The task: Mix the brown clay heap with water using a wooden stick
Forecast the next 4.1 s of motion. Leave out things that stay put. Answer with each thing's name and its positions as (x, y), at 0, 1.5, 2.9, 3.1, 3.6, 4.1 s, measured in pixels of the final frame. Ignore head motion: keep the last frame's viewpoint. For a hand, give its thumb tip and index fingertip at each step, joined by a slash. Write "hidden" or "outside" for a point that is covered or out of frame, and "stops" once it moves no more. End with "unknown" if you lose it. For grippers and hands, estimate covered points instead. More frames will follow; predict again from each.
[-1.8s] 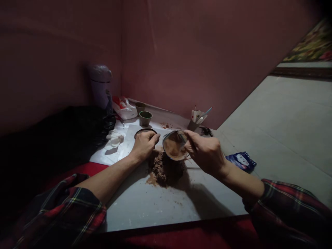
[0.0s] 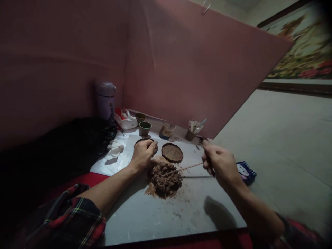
long wooden stick: (196, 165) (213, 180) hidden (220, 185) (213, 197) (224, 199)
right hand: (201, 140)/(200, 154) (196, 172)/(189, 181) unknown

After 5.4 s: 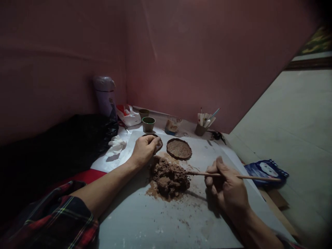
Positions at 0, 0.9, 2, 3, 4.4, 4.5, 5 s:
long wooden stick: (231, 176) (231, 190) (220, 172) (220, 183) (229, 178) (231, 176) (228, 178)
right hand: (216, 157)/(210, 172) (200, 169)/(201, 184) (211, 157)/(204, 175) (205, 168)/(206, 182) (209, 160)/(204, 174) (216, 157)/(212, 173) (204, 161)/(200, 175)

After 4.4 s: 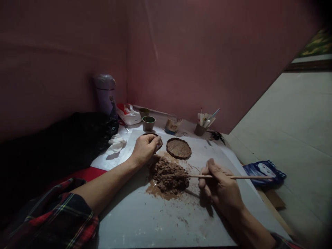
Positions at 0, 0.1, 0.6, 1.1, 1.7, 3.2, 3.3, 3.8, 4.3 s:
long wooden stick: (228, 177) (230, 175) (227, 178) (240, 187) (237, 172) (198, 186) (196, 186) (230, 187) (219, 174)
right hand: (209, 159)/(204, 173) (216, 157)/(211, 173) (204, 161)/(200, 174) (216, 165)/(209, 180) (214, 167)/(209, 172) (185, 181)/(175, 169) (186, 182)/(173, 170) (236, 172)/(208, 179) (222, 156)/(203, 167)

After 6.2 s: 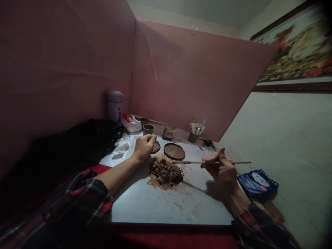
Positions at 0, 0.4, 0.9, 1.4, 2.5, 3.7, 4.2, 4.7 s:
long wooden stick: (212, 163) (200, 165) (211, 167) (208, 168) (213, 166) (218, 166) (216, 167) (210, 166)
right hand: (219, 149)/(209, 162) (205, 154)/(193, 164) (216, 152)/(202, 167) (209, 157)/(195, 168) (216, 151)/(203, 168) (228, 151)/(213, 165) (222, 152)/(208, 169) (223, 152)/(210, 167)

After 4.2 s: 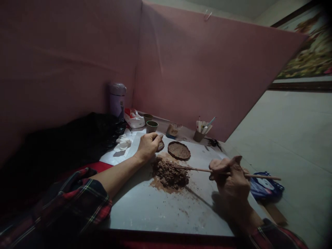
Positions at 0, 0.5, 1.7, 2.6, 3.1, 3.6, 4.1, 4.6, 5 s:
long wooden stick: (230, 173) (222, 171) (219, 175) (222, 168) (209, 169) (216, 173) (221, 182) (219, 175) (222, 179)
right hand: (238, 156)/(220, 174) (238, 155)/(222, 171) (220, 161)/(206, 176) (224, 153)/(211, 165) (204, 155)/(198, 165) (213, 160)/(200, 170) (205, 169)/(194, 182) (216, 161)/(204, 173) (217, 163)/(205, 175)

